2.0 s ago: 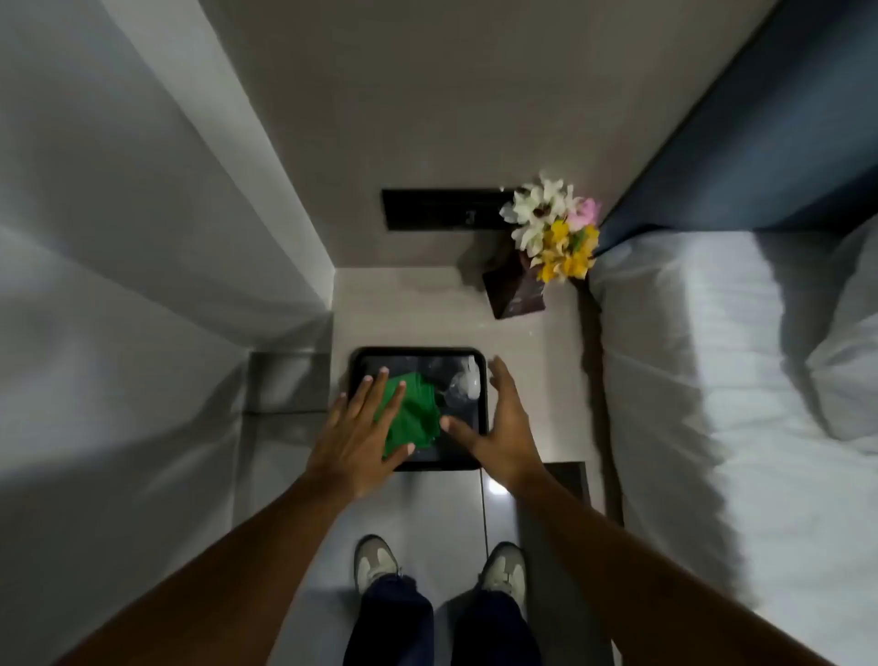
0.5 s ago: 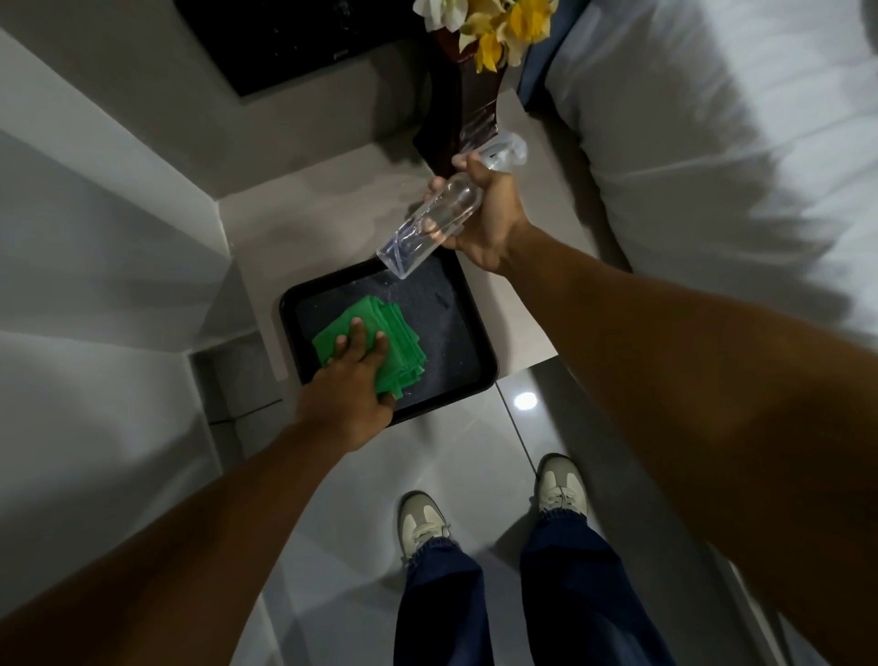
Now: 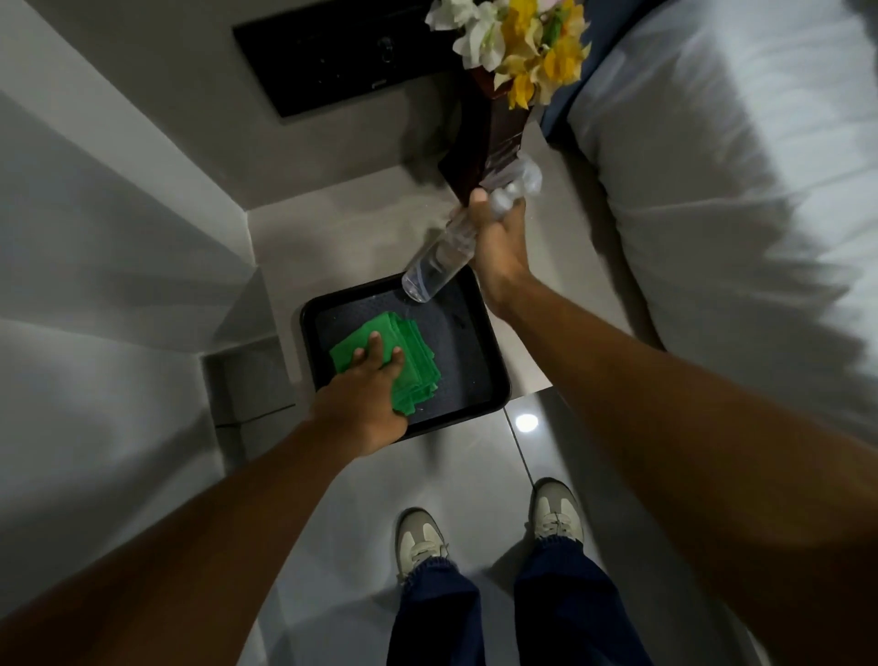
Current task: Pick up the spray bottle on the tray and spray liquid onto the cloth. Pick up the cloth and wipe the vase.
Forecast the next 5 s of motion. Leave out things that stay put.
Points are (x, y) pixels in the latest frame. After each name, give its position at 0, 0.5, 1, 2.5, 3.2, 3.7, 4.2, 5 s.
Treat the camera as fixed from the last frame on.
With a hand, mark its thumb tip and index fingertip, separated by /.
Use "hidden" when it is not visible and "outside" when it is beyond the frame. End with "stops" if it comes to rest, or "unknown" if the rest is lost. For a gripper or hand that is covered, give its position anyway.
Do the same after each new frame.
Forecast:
clear spray bottle: (462, 240) (368, 199) (374, 216) stops
green cloth: (388, 360) (388, 360) (388, 360) (532, 234) (533, 159) (518, 159) (524, 156) (511, 159)
left hand: (400, 412)/(399, 346) (398, 422)/(399, 347) (400, 415)/(392, 347) (487, 200)/(516, 125) (512, 113)/(561, 3) (507, 129)/(555, 17) (506, 136)/(560, 18) (506, 152)/(558, 29)
right hand: (478, 195)/(486, 191) (345, 194)/(366, 168) (371, 271)/(424, 196) (522, 255)/(524, 238) (511, 185)/(561, 160) (485, 185)/(539, 158) (477, 156)/(544, 157) (463, 147)/(511, 159)

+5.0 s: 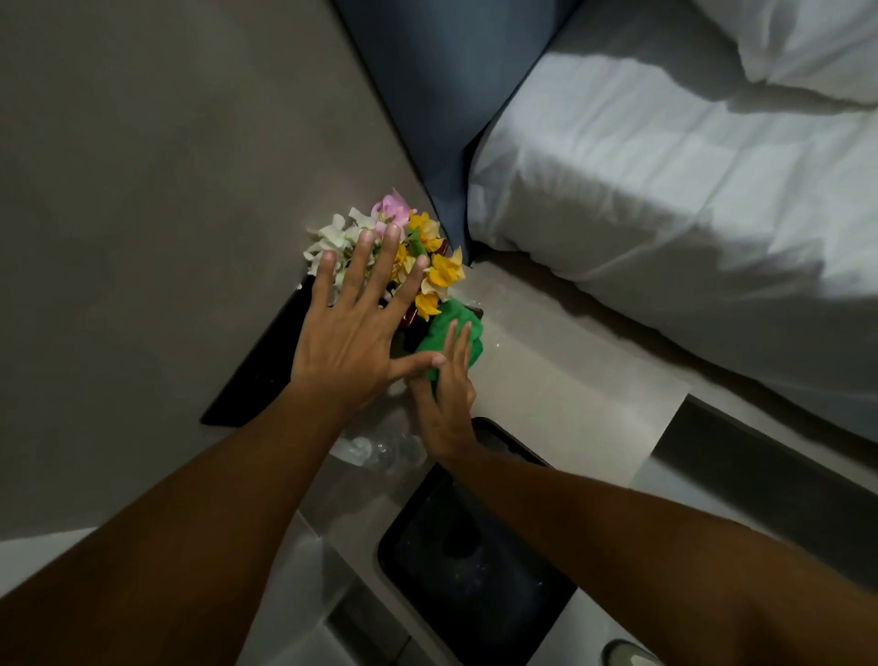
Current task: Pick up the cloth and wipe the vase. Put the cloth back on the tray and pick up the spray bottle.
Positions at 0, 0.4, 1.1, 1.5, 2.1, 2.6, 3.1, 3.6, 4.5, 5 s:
clear spray bottle: (380, 452) (380, 452) (380, 452) (380, 452) (380, 452) (380, 452) (380, 452) (380, 452) (380, 452) (412, 440)
green cloth: (453, 335) (457, 335) (463, 328) (474, 313) (476, 304) (464, 332) (460, 334) (463, 550) (470, 556) (470, 556)
left hand: (445, 353)/(417, 250) (443, 353)/(414, 252) (445, 349)/(417, 251) (447, 347)/(415, 252) (446, 346)/(415, 252) (445, 347)/(413, 254) (438, 349)/(413, 253) (399, 385)/(382, 286) (487, 594)/(446, 555) (483, 601)/(445, 554)
right hand: (410, 361)/(453, 324) (416, 353)/(460, 317) (418, 355)/(458, 318) (434, 314)/(474, 286) (447, 303)/(474, 282) (418, 356)/(464, 317) (445, 377)/(469, 327) (487, 623)/(444, 549) (417, 519)/(411, 454) (395, 472)/(403, 438)

